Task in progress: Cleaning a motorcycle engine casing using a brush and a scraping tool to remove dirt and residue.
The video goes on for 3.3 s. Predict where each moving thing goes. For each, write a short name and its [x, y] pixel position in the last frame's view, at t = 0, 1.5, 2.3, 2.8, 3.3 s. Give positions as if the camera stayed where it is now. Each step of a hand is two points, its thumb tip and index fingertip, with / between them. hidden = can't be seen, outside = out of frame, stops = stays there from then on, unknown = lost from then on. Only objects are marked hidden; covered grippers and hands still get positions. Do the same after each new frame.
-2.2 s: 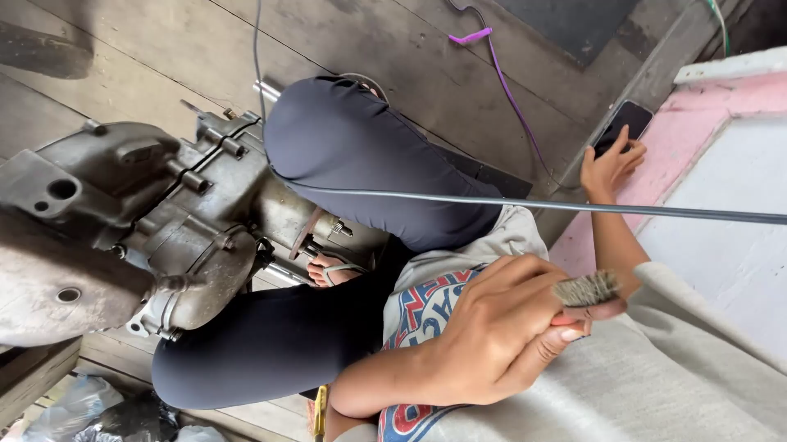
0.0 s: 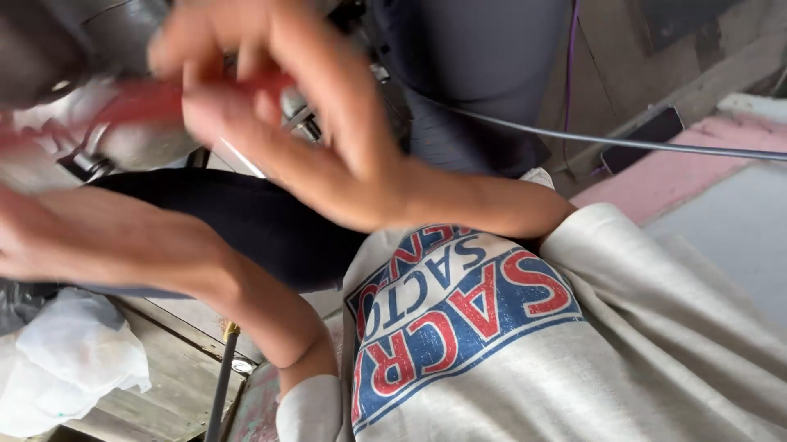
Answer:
red-handled wire brush: [129, 104] [165, 50] hidden hidden hidden
left hand: outside/[13, 196] [103, 174]/outside outside [114, 201]/[72, 137] [75, 228]/[15, 156]
right hand: [209, 115]/[176, 59] [118, 78]/[72, 57] unknown

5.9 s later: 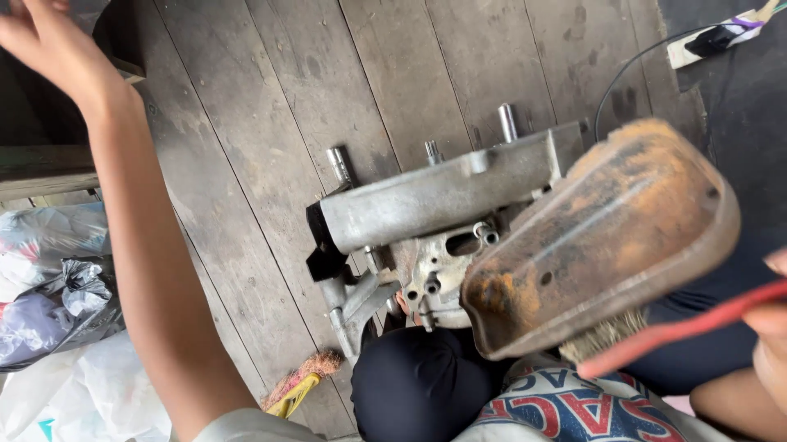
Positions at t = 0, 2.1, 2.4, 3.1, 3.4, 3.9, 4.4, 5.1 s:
red-handled wire brush: [695, 324] outside outside outside outside outside outside outside
left hand: outside/[45, 0] [518, 441]/[583, 361] outside/[578, 379] outside/[573, 392] [508, 431]/[580, 373] [527, 421]/[580, 355] [541, 436]/[588, 348] [552, 423]/[588, 328]
right hand: [727, 306]/[714, 273] [630, 435]/outside [725, 381]/outside outside [615, 433]/[654, 422] outside outside outside

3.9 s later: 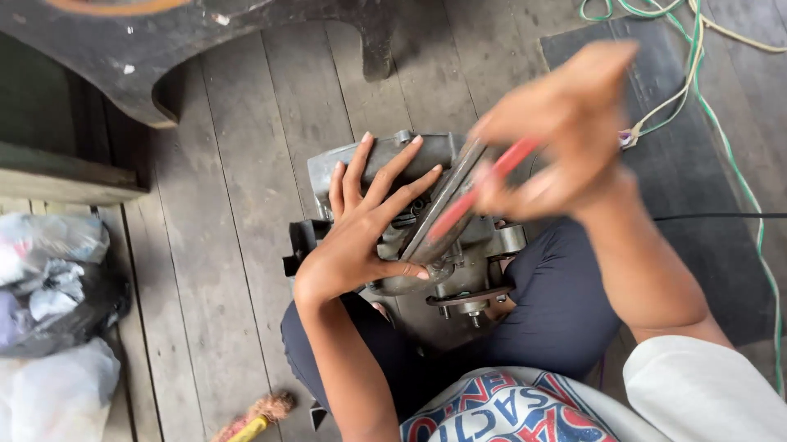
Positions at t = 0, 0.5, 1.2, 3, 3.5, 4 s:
red-handled wire brush: [489, 179] [532, 137] [444, 221] [563, 165] [569, 149] [575, 131]
left hand: [421, 287]/[434, 181] [430, 291]/[435, 169] [438, 284]/[439, 170] [434, 290]/[440, 172] [440, 295]/[439, 172] [445, 298]/[438, 170]
right hand: [479, 156]/[489, 131] [507, 128]/[523, 82] [441, 186]/[426, 166] [550, 130]/[564, 109] unknown

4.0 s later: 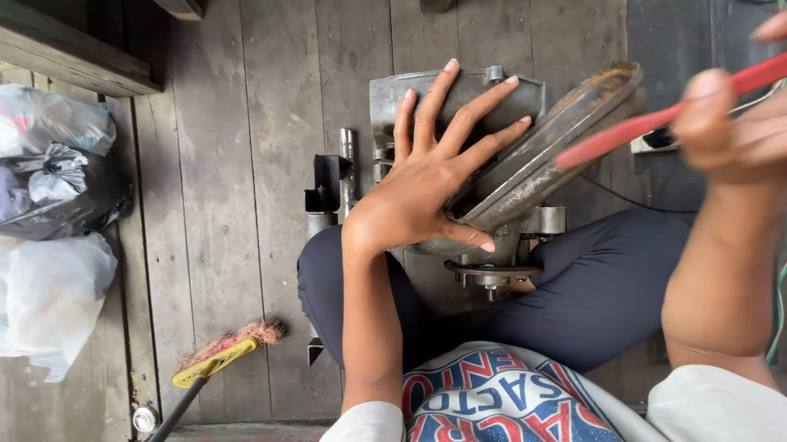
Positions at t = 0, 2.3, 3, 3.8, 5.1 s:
red-handled wire brush: [676, 113] [641, 123] [681, 102] [569, 215] [643, 106]
left hand: [488, 270]/[522, 125] [476, 263]/[514, 124] [496, 264]/[530, 124] [497, 262]/[532, 124] [506, 262]/[533, 128]
right hand: [705, 83]/[709, 93] [636, 99]/[709, 35] [672, 89]/[754, 13] [531, 183]/[539, 148] [655, 31]/outside

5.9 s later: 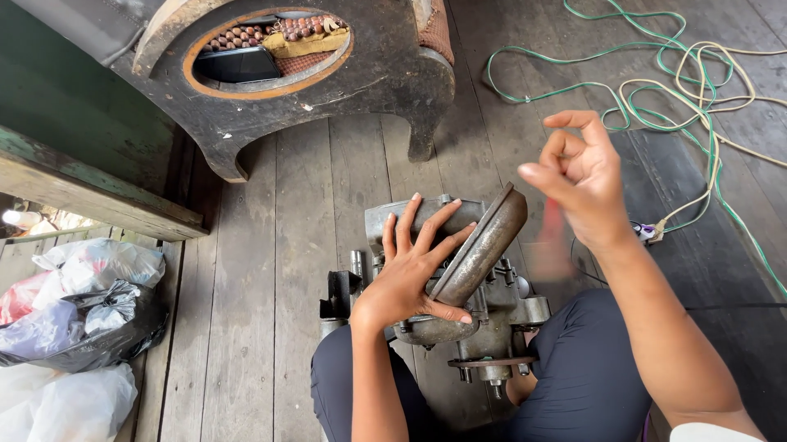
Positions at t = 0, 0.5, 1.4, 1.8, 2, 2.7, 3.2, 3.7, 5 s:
red-handled wire brush: [552, 219] [547, 216] [554, 216] [537, 200] [534, 203] [528, 206] [535, 217] [544, 216] [527, 217]
right hand: [526, 164]/[550, 122] [522, 165]/[552, 125] [523, 159]/[553, 128] [533, 148]/[557, 124] [528, 153]/[553, 128] [525, 156]/[546, 136] [523, 160]/[547, 140] [524, 164]/[546, 144] [523, 165]/[537, 152]

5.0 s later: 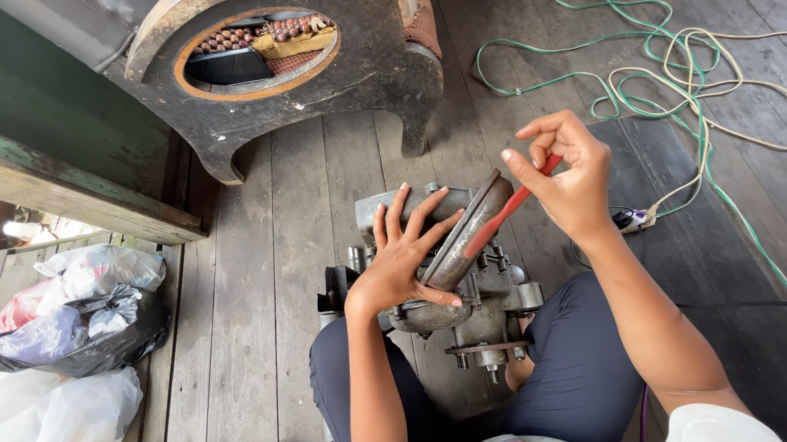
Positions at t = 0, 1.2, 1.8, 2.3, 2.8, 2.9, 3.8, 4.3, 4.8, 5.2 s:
red-handled wire brush: [514, 203] [524, 196] [555, 199] [532, 215] [486, 263] [490, 259] [561, 189] [527, 211] [490, 249] [484, 250]
right hand: [508, 152]/[521, 138] [527, 141]/[539, 127] [537, 201]/[582, 158] [518, 216]/[561, 174] [483, 256]/[519, 203] [478, 264]/[511, 207] [541, 190]/[609, 136] [519, 209]/[592, 152] [487, 242]/[537, 177] [479, 246]/[520, 181]

